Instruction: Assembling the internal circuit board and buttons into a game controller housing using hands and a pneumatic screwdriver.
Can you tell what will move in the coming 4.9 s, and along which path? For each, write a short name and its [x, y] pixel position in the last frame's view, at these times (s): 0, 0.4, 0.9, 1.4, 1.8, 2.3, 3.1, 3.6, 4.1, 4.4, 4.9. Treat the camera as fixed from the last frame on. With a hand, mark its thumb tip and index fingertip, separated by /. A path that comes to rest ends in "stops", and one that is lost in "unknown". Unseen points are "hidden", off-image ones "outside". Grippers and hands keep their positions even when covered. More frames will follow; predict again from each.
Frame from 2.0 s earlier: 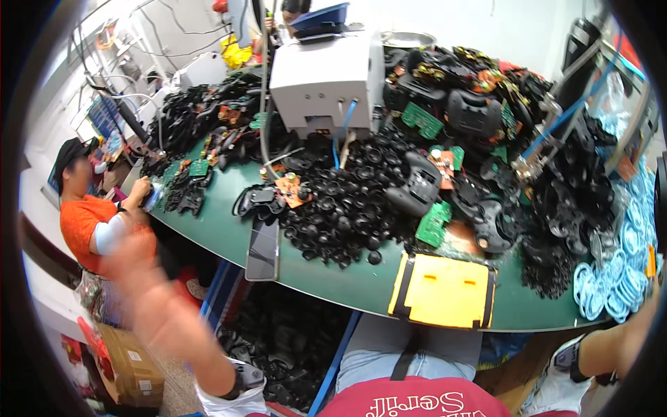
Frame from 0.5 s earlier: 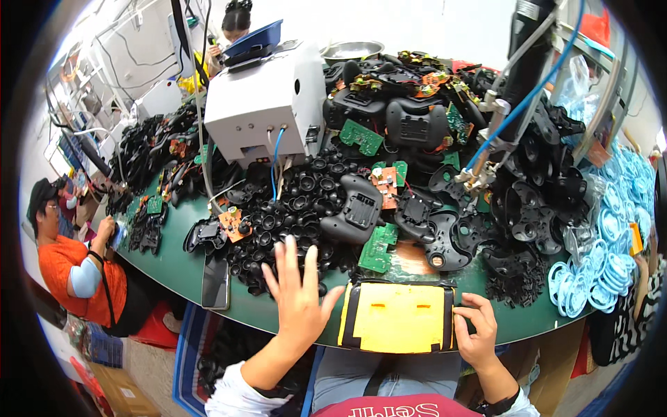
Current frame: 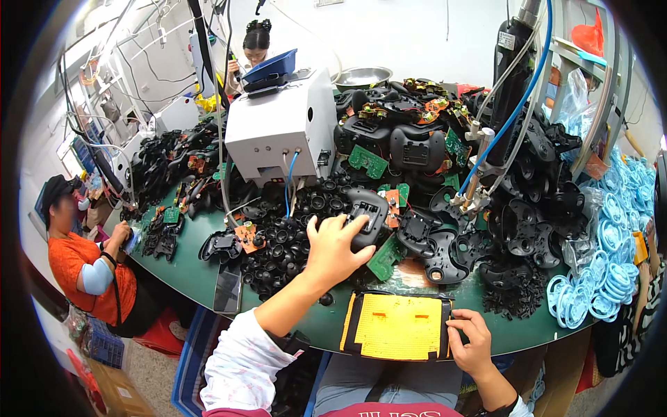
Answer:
black controller back housing: [365, 216] [360, 221] [412, 294] [408, 328] [409, 342] [408, 344] [427, 333] [417, 325] stops
orange and green circuit board: [385, 257] [376, 258] [409, 339] [434, 347] [399, 320] [402, 327] [399, 317] [372, 321] [373, 327] [373, 328] [386, 340]
left hand: [369, 251]/[364, 217] [312, 215]/[364, 210] [355, 275]/[413, 281] [380, 330]/[375, 309] [386, 314]/[400, 307] [392, 315]/[406, 309] [371, 308]/[388, 305] [359, 329]/[370, 304] [364, 334]/[372, 313] [362, 335]/[368, 314] [383, 346]/[388, 333]
right hand: [452, 329]/[452, 324] [453, 330]/[454, 323] [437, 335]/[426, 315] [463, 320]/[447, 328] [450, 310]/[438, 315] [426, 312]/[430, 306] unknown

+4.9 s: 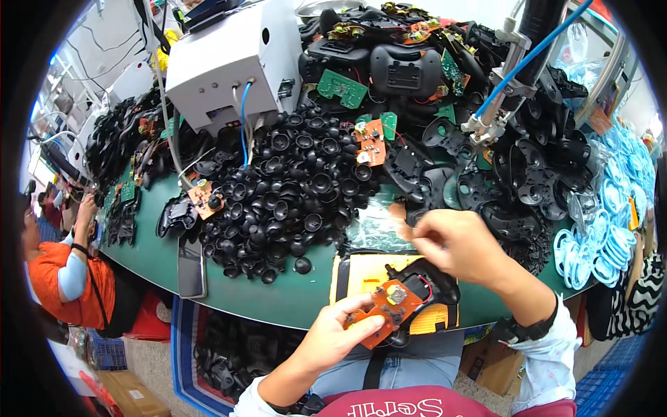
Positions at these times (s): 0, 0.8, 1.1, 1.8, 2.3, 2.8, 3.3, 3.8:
black controller back housing: [425, 290] [430, 291] [428, 291] [420, 299] [421, 294] [424, 292] [406, 316] [422, 302]
orange and green circuit board: [384, 312] [388, 309] [384, 304] [393, 290] [396, 285] [403, 289] [413, 287] [428, 252]
left hand: [381, 320]/[384, 301] [370, 315]/[375, 293] [369, 314]/[371, 291] [398, 301]/[393, 271] [404, 298]/[394, 260] [408, 305]/[401, 262] [407, 304]/[420, 268] [408, 345]/[408, 293]
right hand: [416, 243]/[422, 238] [471, 268]/[472, 262] [472, 263]/[481, 260] [435, 300]/[434, 292] [428, 297]/[427, 288] [428, 305]/[431, 297] [418, 317]/[420, 251] [454, 251]/[453, 226]

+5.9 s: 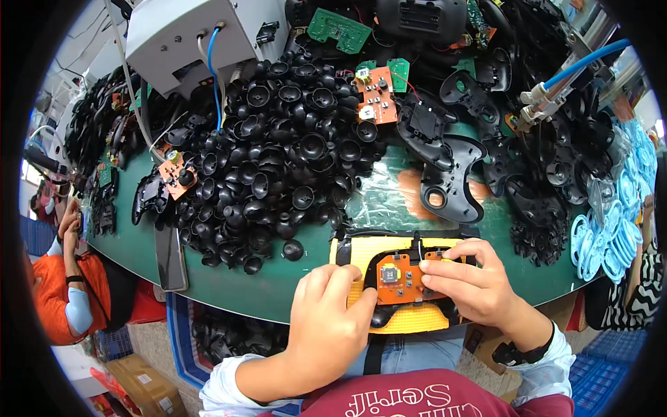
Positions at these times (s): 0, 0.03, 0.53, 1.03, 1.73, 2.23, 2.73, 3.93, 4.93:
black controller back housing: [411, 292] [412, 290] [414, 277] [415, 288] stops
black thumbstick cap: [293, 250] [293, 250] [293, 250] [293, 250] [293, 250] [293, 250] [306, 253] [390, 273] [390, 272]
black thumbstick cap: hidden hidden hidden hidden hidden [374, 198] [473, 258] [452, 267] [450, 267]
left hand: [366, 306]/[372, 293] [365, 308]/[372, 293] [385, 315]/[400, 298] [333, 303]/[311, 269] [303, 251]/[303, 241] [291, 268]/[285, 254] [301, 263]/[296, 248] [384, 287]/[389, 266] [383, 289]/[387, 271]
right hand: [442, 292]/[430, 279] [442, 290]/[430, 277] [458, 309]/[458, 296] [493, 305]/[496, 292] [380, 218]/[369, 206] [389, 213]/[386, 198] [481, 258]/[480, 257] [456, 281]/[460, 268] [458, 284]/[458, 270]

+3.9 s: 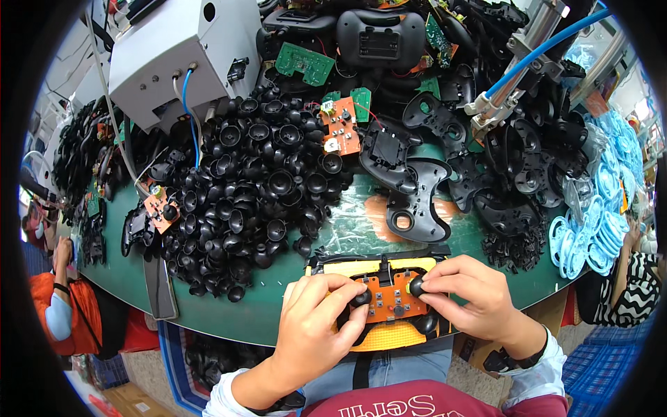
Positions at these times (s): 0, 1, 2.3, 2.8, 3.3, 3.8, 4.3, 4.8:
black controller front shell: [508, 214] [508, 214] [508, 214] [427, 238] [391, 302] stops
left hand: [357, 309]/[359, 289] [357, 310]/[358, 294] [369, 342]/[335, 268] [391, 292]/[390, 237] [379, 341]/[353, 266] [378, 338]/[357, 276] [381, 339]/[355, 272] [388, 344]/[365, 273]
right hand: [427, 298]/[428, 286] [429, 301]/[426, 288] [511, 249]/[509, 222] [445, 276]/[467, 183] [408, 326]/[412, 274] [405, 331]/[412, 279] [406, 327]/[416, 281] [406, 326]/[419, 276]

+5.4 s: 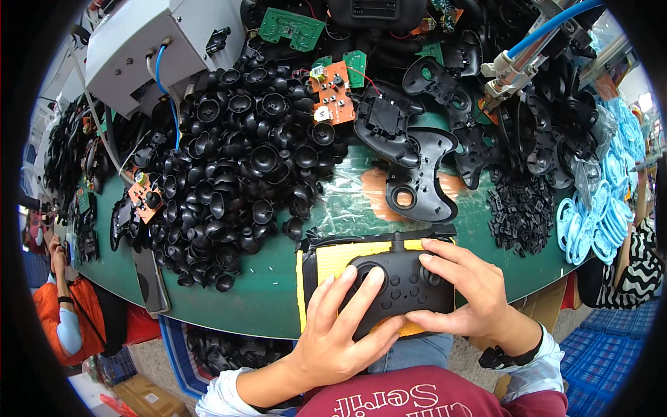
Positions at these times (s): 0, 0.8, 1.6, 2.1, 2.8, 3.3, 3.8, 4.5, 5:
black controller front shell: [399, 289] [400, 291] [401, 291] [401, 294] [400, 291] [399, 290] [400, 292] [403, 289] [455, 250]
left hand: [388, 332]/[399, 319] [391, 334]/[373, 274] [395, 327]/[383, 264] [391, 321]/[368, 265] [367, 312]/[337, 255] [381, 323]/[362, 267] [391, 327]/[371, 268] [385, 323]/[352, 261] [396, 303]/[402, 288]
right hand: [410, 311]/[426, 259] [413, 312]/[424, 263] [417, 317]/[427, 261] [416, 318]/[431, 267] [421, 321]/[437, 274] [418, 318]/[427, 274] [419, 317]/[426, 273] [430, 315]/[439, 264] [478, 289]/[498, 228]

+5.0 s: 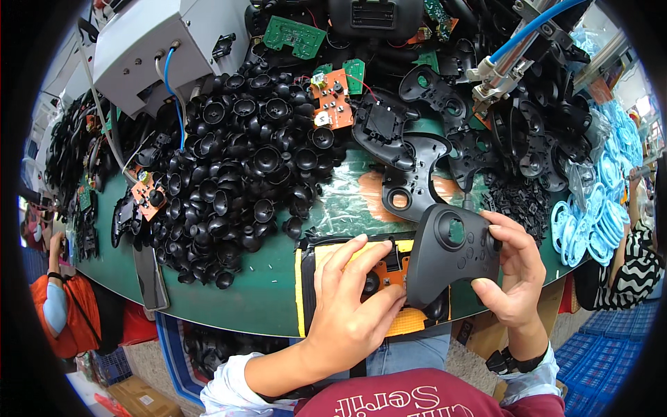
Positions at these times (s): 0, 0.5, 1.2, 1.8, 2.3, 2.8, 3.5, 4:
black controller back housing: [398, 287] [398, 287] [403, 310] [408, 334] [414, 316] [378, 308] [387, 280] [388, 273]
black controller front shell: [451, 251] [411, 287] [398, 284] [412, 319] [416, 308] [377, 322] hidden hidden
pneumatic screwdriver with blue hose: [524, 47] [524, 47] [524, 47] [524, 47] [524, 47] [524, 47] [524, 47] [584, 74]
left hand: [393, 302]/[399, 286] [346, 299]/[341, 262] [378, 310]/[363, 257] [405, 335]/[404, 307] [387, 317]/[373, 287] [361, 338]/[355, 310] [368, 331]/[368, 314] [378, 304]/[410, 278]
right hand: [474, 287]/[492, 228] [435, 311]/[451, 259] [419, 314]/[417, 259] [416, 335]/[424, 308] [419, 335]/[439, 267] [407, 325]/[396, 282] [421, 334]/[415, 309] unknown

